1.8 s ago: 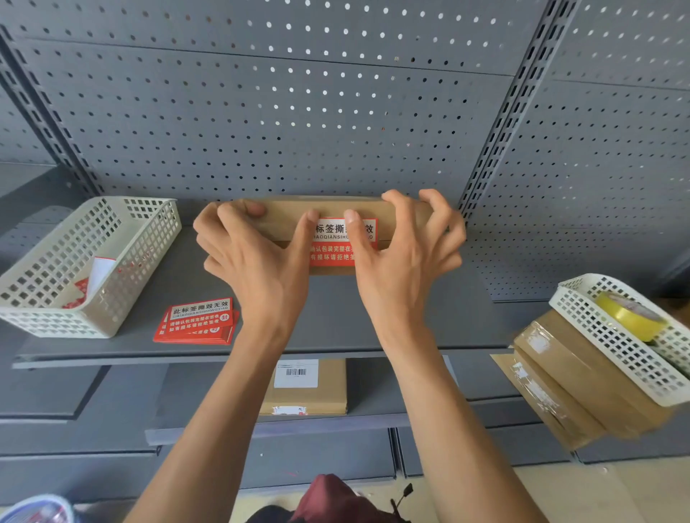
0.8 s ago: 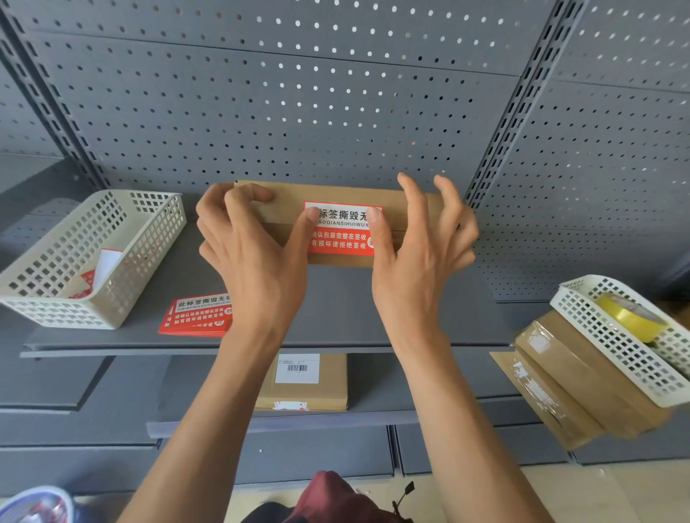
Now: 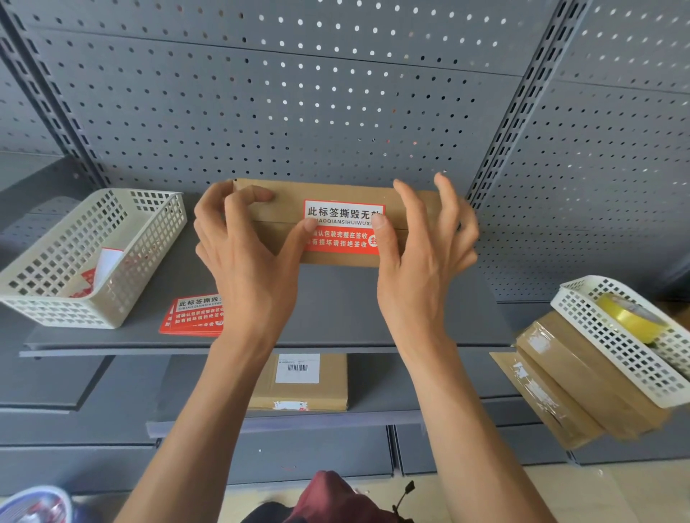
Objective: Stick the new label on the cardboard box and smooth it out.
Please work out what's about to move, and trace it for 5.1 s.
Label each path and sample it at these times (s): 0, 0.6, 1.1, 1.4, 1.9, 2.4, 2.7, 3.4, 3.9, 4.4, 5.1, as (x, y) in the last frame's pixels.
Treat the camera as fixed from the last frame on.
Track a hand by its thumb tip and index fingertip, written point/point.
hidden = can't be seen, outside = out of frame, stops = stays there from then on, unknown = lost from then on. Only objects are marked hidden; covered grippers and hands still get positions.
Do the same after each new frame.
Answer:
cardboard box with red and white seal label: (340, 223) (343, 222) (345, 220) (345, 221) (345, 230) (348, 230) (349, 233) (351, 240) (352, 246) (345, 243) (354, 229)
left hand: (310, 220)/(270, 199) (322, 233)/(273, 198) (314, 231)/(277, 198) (324, 238)/(277, 199) (301, 214)/(268, 216) (313, 244)/(283, 221) (343, 258)/(290, 227) (316, 231)/(287, 228) (325, 230)/(287, 242) (309, 227)/(269, 236) (323, 247)/(272, 209)
right hand: (382, 209)/(398, 187) (366, 222)/(396, 183) (383, 220)/(406, 181) (369, 231)/(404, 185) (397, 209)/(426, 178) (383, 250)/(397, 201) (357, 250)/(396, 192) (394, 220)/(424, 186) (397, 221)/(426, 195) (403, 233)/(420, 201) (389, 246)/(395, 197)

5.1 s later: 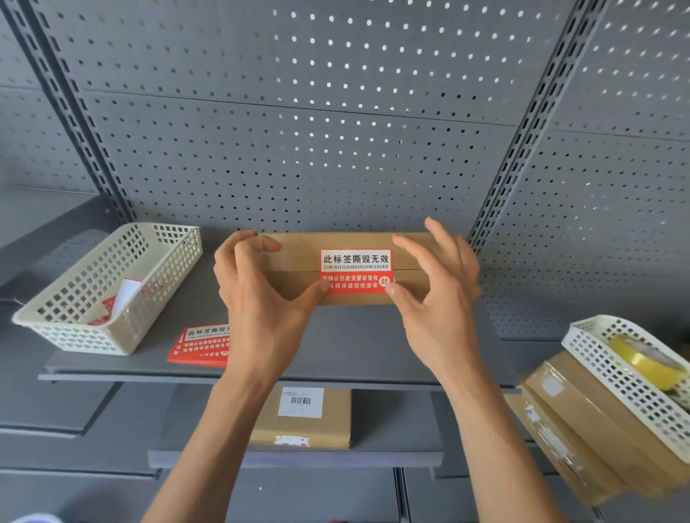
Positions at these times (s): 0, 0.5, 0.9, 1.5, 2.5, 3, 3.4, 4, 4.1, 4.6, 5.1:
cardboard box with red and white seal label: (354, 269) (349, 274) (347, 275) (338, 255) (337, 245) (342, 246) (346, 248) (352, 252) (352, 251) (359, 254) (360, 258)
left hand: (324, 284)/(277, 250) (348, 270)/(280, 255) (305, 258)/(270, 254) (331, 224)/(282, 236) (324, 225)/(282, 228) (292, 234)/(276, 232) (331, 240)/(274, 229) (353, 258)/(282, 235) (348, 257)/(281, 237) (324, 261)/(287, 245) (324, 274)/(288, 249)
right hand: (387, 284)/(393, 239) (351, 259)/(395, 228) (403, 267)/(401, 235) (343, 225)/(376, 223) (351, 229)/(380, 214) (397, 238)/(394, 212) (380, 229)/(398, 209) (351, 239)/(403, 193) (356, 240)/(403, 193) (391, 250)/(408, 211) (394, 274)/(410, 227)

